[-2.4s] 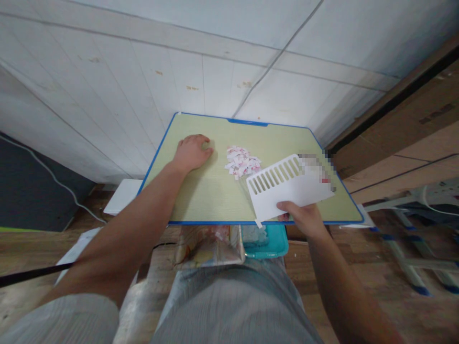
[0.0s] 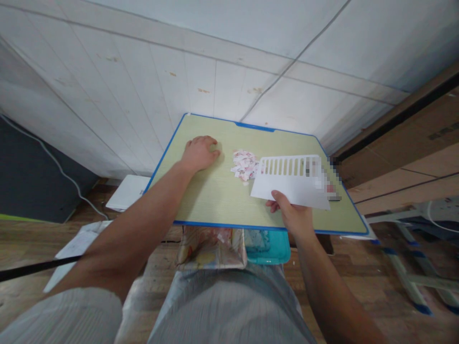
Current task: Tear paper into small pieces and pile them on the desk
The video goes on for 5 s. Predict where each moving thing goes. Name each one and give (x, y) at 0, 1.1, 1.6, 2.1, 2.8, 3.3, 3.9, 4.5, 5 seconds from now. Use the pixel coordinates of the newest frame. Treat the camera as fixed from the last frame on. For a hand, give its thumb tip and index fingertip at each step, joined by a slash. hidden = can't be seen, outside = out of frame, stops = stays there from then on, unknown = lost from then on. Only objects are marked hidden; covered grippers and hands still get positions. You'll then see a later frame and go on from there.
white slotted plastic scraper: (290, 181) (287, 181) (291, 184) (296, 192) (273, 197) (271, 197) (294, 177) (289, 178) (289, 185)
small white paper scrap: hidden hidden hidden hidden hidden hidden hidden (249, 193) (249, 203)
right hand: (271, 191)/(271, 203) (269, 192)/(270, 207) (271, 194)/(272, 208) (275, 203)/(277, 216) (252, 210)/(257, 229) (252, 212)/(257, 230) (274, 183)/(273, 195) (269, 186)/(272, 203) (273, 196)/(273, 210)

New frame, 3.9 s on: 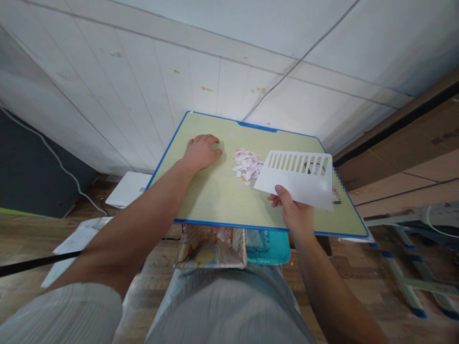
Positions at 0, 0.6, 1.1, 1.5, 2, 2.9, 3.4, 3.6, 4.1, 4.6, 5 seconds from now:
white slotted plastic scraper: (296, 178) (291, 178) (291, 186) (289, 186) (296, 187) (284, 200) (324, 188) (313, 174) (301, 163) (299, 165) (296, 163)
small white paper scrap: hidden (250, 193) (250, 202) (251, 203) (257, 211) (260, 230) hidden hidden hidden hidden hidden
left hand: (220, 150)/(220, 143) (220, 150)/(219, 143) (217, 150)/(217, 143) (215, 149)/(216, 145) (213, 144)/(214, 142) (208, 147)/(210, 147) (209, 141)/(212, 136) (208, 143)/(211, 138) (218, 132)/(219, 127) (219, 134)/(219, 130) (219, 134)/(220, 131)
right hand: (276, 184)/(275, 195) (271, 186)/(273, 203) (274, 197)/(274, 210) (274, 197)/(274, 210) (281, 200)/(284, 206) (276, 214)/(286, 225) (305, 190)/(301, 191) (296, 178)/(295, 181) (285, 169)/(283, 175) (286, 173)/(287, 184) (280, 171)/(279, 184)

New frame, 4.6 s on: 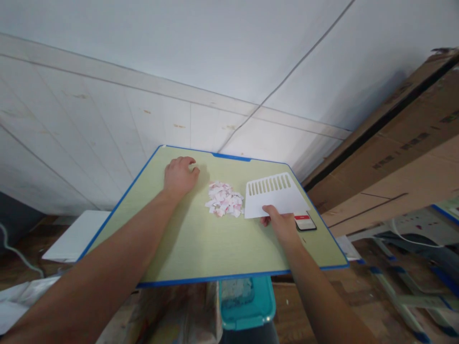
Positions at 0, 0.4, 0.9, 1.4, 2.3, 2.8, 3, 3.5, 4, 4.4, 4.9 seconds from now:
white slotted plastic scraper: (274, 196) (271, 194) (240, 182) (233, 188) (236, 193) (233, 196) (228, 203) (219, 215) (214, 221) (244, 186) (248, 183)
right hand: (263, 205)/(265, 217) (257, 204)/(258, 217) (229, 200)/(234, 209) (223, 209)/(229, 214) (217, 216)/(229, 228) (216, 218)/(230, 231) (212, 228)/(228, 240) (204, 247)/(221, 262) (206, 256)/(217, 268) (228, 206)/(238, 213) (231, 202)/(238, 210)

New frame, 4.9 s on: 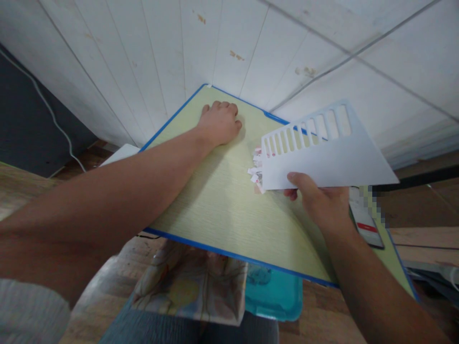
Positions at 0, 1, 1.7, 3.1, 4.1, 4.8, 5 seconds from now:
white slotted plastic scraper: (325, 154) (291, 174) (272, 185) (328, 154) (322, 163) (302, 181) (309, 172)
small pink paper scrap: (257, 189) (237, 222) (231, 244) hidden hidden hidden hidden
right hand: (285, 174)/(292, 186) (256, 201)/(272, 223) (253, 220)/(261, 239) (296, 174)/(304, 195) (286, 185)/(300, 204) (271, 208)/(285, 227) (273, 197)/(288, 219)

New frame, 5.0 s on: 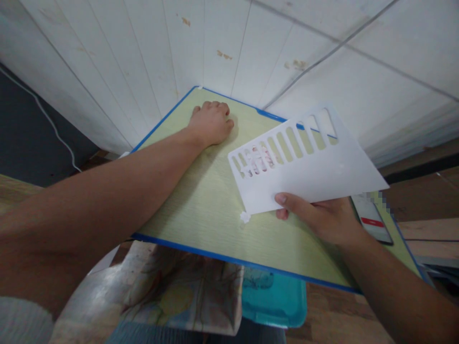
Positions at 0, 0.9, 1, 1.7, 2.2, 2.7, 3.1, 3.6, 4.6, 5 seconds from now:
white slotted plastic scraper: (303, 166) (318, 158) (310, 161) (316, 161) (312, 161) (323, 156) (320, 162) (322, 158) (320, 162) (310, 172)
small white paper scrap: (245, 218) (253, 198) (250, 206) (248, 206) (247, 206) (257, 197) (258, 215) (257, 201) (257, 210) (249, 225)
left hand: (232, 121)/(229, 115) (232, 121)/(230, 115) (230, 121)/(229, 116) (234, 122)/(231, 114) (238, 121)/(230, 114) (234, 122)/(231, 112) (234, 123)/(231, 109) (231, 121)/(228, 113) (232, 122)/(230, 113) (240, 126)/(232, 112)
right hand: (267, 196)/(284, 218) (271, 187)/(285, 208) (267, 191)/(283, 214) (271, 187)/(283, 209) (271, 187)/(284, 210) (276, 187)/(289, 208) (276, 192)/(293, 213) (277, 192)/(288, 208) (276, 192)/(292, 211) (269, 206)/(286, 224)

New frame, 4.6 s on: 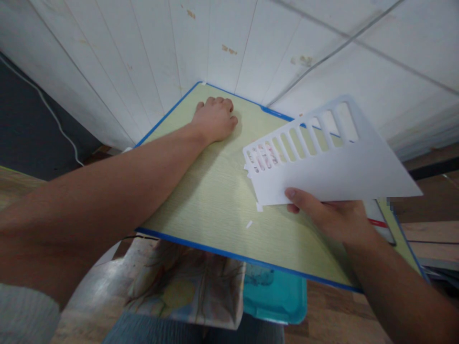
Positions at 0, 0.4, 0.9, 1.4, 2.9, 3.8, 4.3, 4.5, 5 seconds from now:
white slotted plastic scraper: (325, 161) (314, 170) (314, 172) (293, 189) (286, 196) (338, 149) (337, 148) (334, 148) (343, 149)
small white paper scrap: (260, 207) (251, 222) (256, 227) hidden (275, 266) hidden hidden hidden hidden
right hand: (279, 189)/(294, 209) (272, 203)/(289, 222) (273, 206)/(293, 222) (275, 230)/(298, 243) (280, 240)/(291, 236) (294, 173)/(309, 191) (291, 171)/(307, 190) (289, 173)/(305, 192) (293, 177)/(312, 191)

